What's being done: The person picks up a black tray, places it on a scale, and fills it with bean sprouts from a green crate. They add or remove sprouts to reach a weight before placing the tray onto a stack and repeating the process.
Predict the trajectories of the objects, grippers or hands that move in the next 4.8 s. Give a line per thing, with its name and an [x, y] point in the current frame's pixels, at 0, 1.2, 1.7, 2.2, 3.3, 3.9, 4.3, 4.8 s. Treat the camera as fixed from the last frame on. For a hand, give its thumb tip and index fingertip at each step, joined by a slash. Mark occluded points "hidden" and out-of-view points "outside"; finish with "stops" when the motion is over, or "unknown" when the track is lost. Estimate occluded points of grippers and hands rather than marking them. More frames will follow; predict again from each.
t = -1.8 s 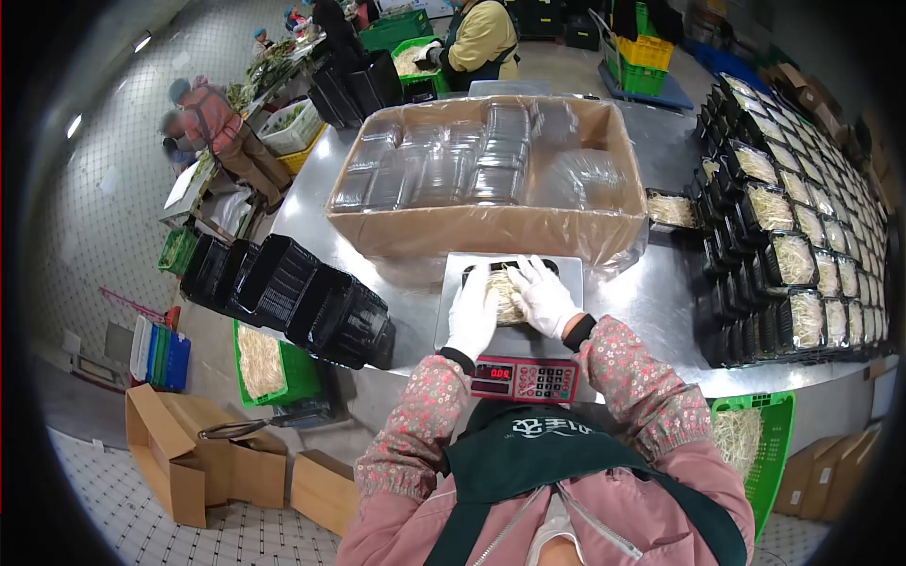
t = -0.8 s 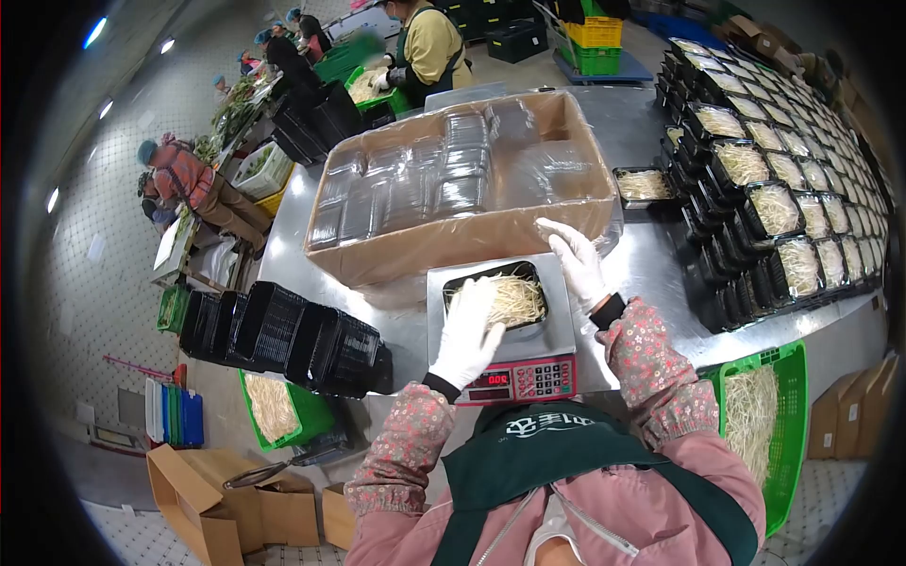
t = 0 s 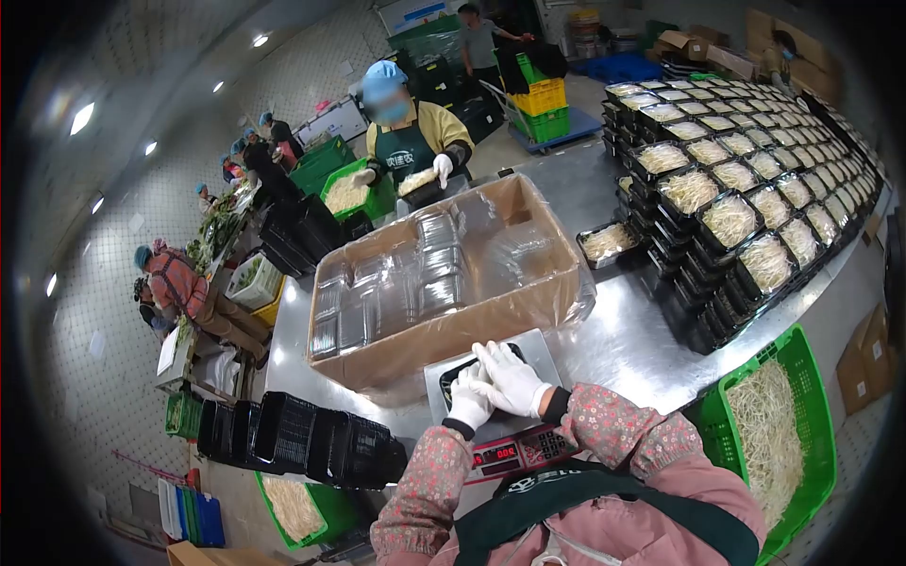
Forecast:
left hand: [495, 391]/[489, 362] [619, 402]/[619, 365] [764, 479]/[765, 466] [759, 495]/[731, 484] [758, 476]/[730, 486] [786, 469]/[757, 478] [780, 470]/[750, 471] [769, 455]/[755, 466]
right hand: [475, 384]/[480, 345] [716, 436]/[746, 410] [780, 477]/[788, 480] [778, 471]/[781, 478] [779, 471]/[768, 491] [792, 465]/[773, 487] [792, 464]/[785, 473] [789, 466]/[772, 489]

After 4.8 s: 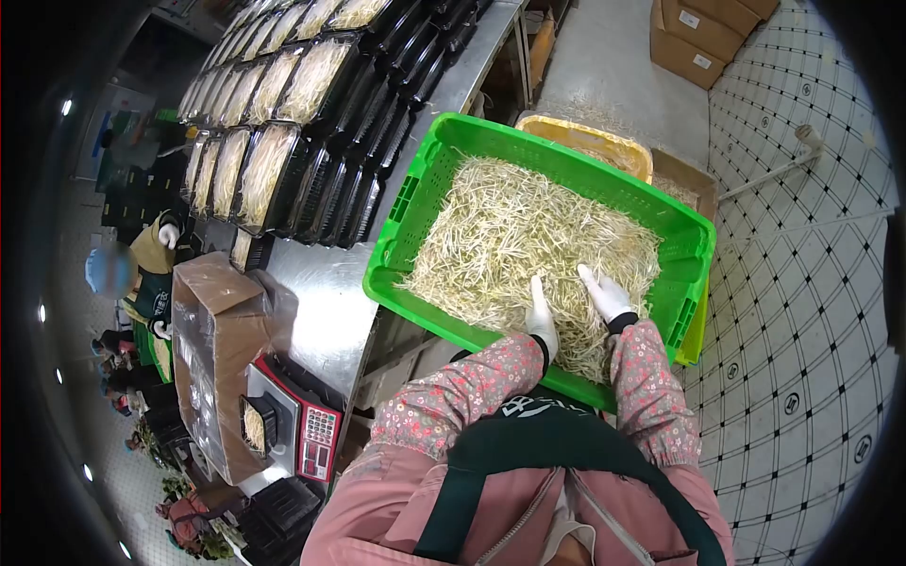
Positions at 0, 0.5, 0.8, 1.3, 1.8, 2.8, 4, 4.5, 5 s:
left hand: [530, 279]/[541, 286] [563, 239]/[602, 251] [517, 270]/[550, 280] [561, 266]/[569, 276] [488, 255]/[495, 253] [462, 286]/[452, 249] [473, 275]/[471, 240] [421, 277]/[427, 259] [458, 266]/[474, 192]
right hand: [581, 269]/[595, 292] [590, 274]/[638, 249] [531, 319]/[543, 291] [569, 270]/[588, 258] [521, 234]/[539, 219] [462, 217]/[478, 199] [505, 275]/[509, 225] [565, 223]/[566, 196] [499, 277]/[501, 192]

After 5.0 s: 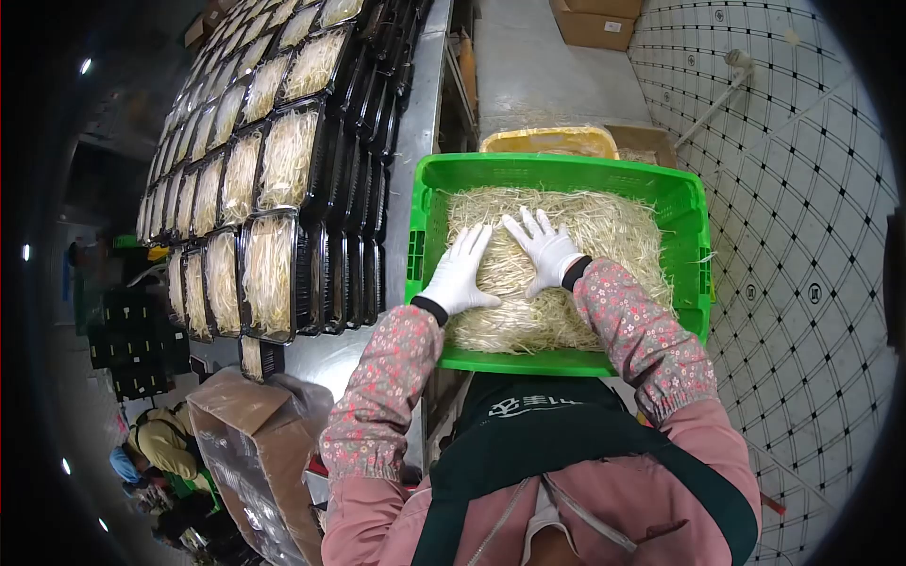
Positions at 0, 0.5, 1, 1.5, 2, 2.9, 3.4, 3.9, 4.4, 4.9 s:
black tray filled with bean sprouts: [336, 529] [336, 529] [336, 529] [336, 529] [336, 529] [335, 531] [330, 542] [330, 552] [327, 544] [330, 533]
small handful of bean sprouts: hidden hidden [541, 239] [532, 249] [540, 227] [300, 542] [327, 540] hidden hidden hidden
left hand: [495, 301]/[487, 225] [503, 293]/[491, 269] [498, 317]/[494, 264] [490, 339]/[479, 329] [478, 363]/[460, 348] [333, 564]/[323, 553] [336, 545]/[321, 542] [326, 565]/[313, 562] [335, 547]/[319, 545] [328, 532]/[315, 526]
right hand: [535, 297]/[509, 217] [550, 268]/[546, 259] [536, 252]/[530, 226] [523, 244]/[521, 234] [523, 221]/[517, 200] [312, 538]/[292, 540] [334, 539]/[303, 541] [317, 535]/[293, 533] [320, 537]/[296, 533] [334, 523]/[328, 512]

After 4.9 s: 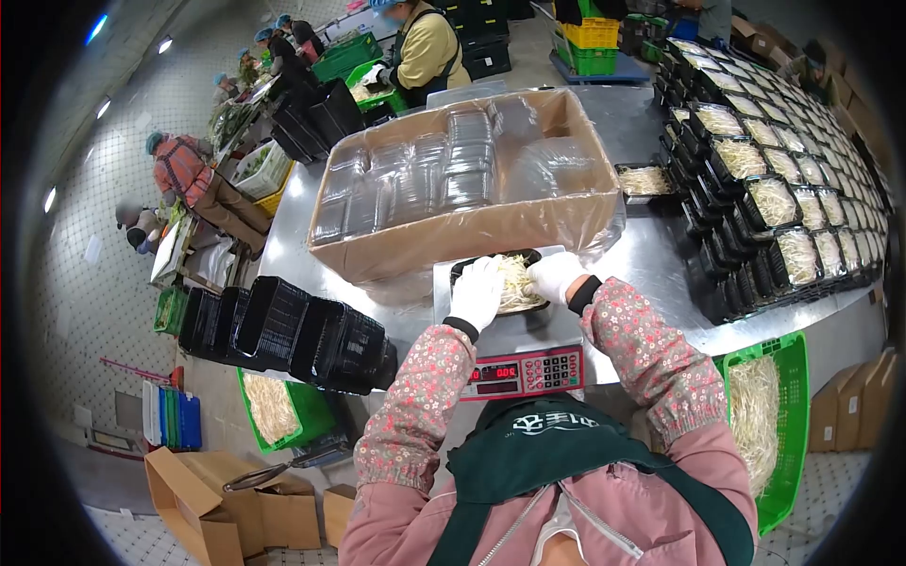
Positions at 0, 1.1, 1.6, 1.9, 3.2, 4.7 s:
black tray with a few sprouts: hidden [312, 340] [558, 267] [637, 257] [620, 270] [634, 264]
left hand: [498, 279]/[496, 260] [328, 327]/[325, 323] [573, 321]/[580, 315] [595, 317]/[604, 297] [430, 265]/[426, 245] [458, 287]/[465, 266]
right hand: [527, 293]/[539, 283] [628, 239]/[625, 242] [617, 271]/[620, 224] [672, 262]/[669, 243] [627, 269]/[628, 240] [623, 250]/[626, 244]

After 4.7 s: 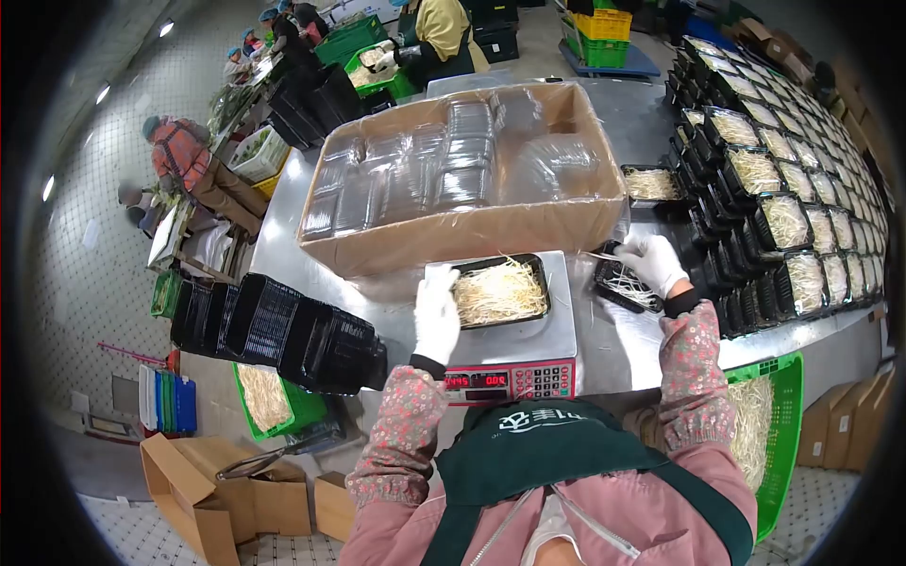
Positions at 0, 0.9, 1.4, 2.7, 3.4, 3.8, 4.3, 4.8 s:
black tray filled with bean sprouts: [498, 291] [465, 308] [479, 316] [480, 308] [488, 300] [488, 304] [533, 318] [661, 163]
clear plastic lid: hidden hidden hidden [469, 258] [488, 297] [488, 303] [534, 317] [662, 162]
left hand: [448, 295]/[456, 273] [451, 315]/[451, 291] [469, 322]/[467, 297] [409, 326]/[394, 304] [442, 288]/[441, 282] [446, 339]/[443, 331] [482, 333]/[473, 325] [498, 325]/[494, 310]
right hand: [625, 263]/[629, 256] [550, 307]/[552, 273] [543, 269]/[543, 240] [549, 255]/[544, 228] [513, 265]/[517, 266] [528, 316]/[540, 315] [573, 312]/[580, 293] [671, 173]/[674, 179]

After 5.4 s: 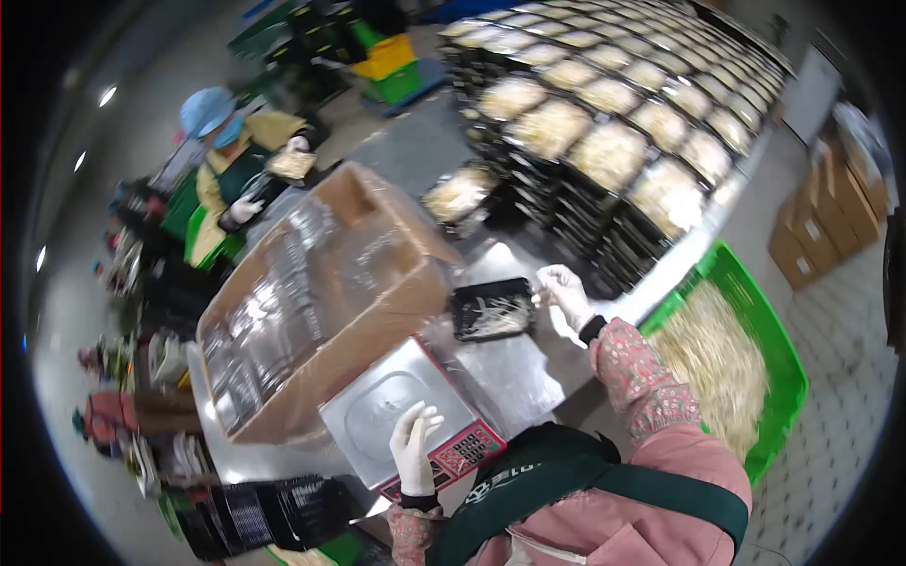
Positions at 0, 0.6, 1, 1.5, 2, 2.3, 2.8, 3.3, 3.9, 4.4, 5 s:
black plastic tray: hidden hidden hidden hidden [317, 523] [315, 509] [546, 373] [536, 347] [557, 354] [490, 382] [387, 423]
large handful of bean sprouts: hidden hidden hidden hidden hidden hidden hidden [694, 335] [721, 313] [498, 380] [382, 429]
left hand: [422, 421]/[422, 405] [640, 380]/[644, 353] [568, 321]/[553, 301] [485, 353]/[465, 344] [312, 508]/[280, 524] [300, 539]/[292, 539] [530, 414]/[532, 411] [509, 380]/[492, 377] [522, 356]/[508, 342] [476, 392]/[447, 373] [377, 435]/[355, 417]
right hand: [542, 273]/[541, 273] [715, 407]/[749, 387] [692, 358]/[720, 312] [695, 358]/[705, 330] [690, 350]/[700, 318] [689, 354]/[703, 318] [676, 377]/[703, 319] [696, 356]/[710, 325] [723, 345]/[732, 305] [498, 388]/[479, 361] [400, 448]/[361, 415]

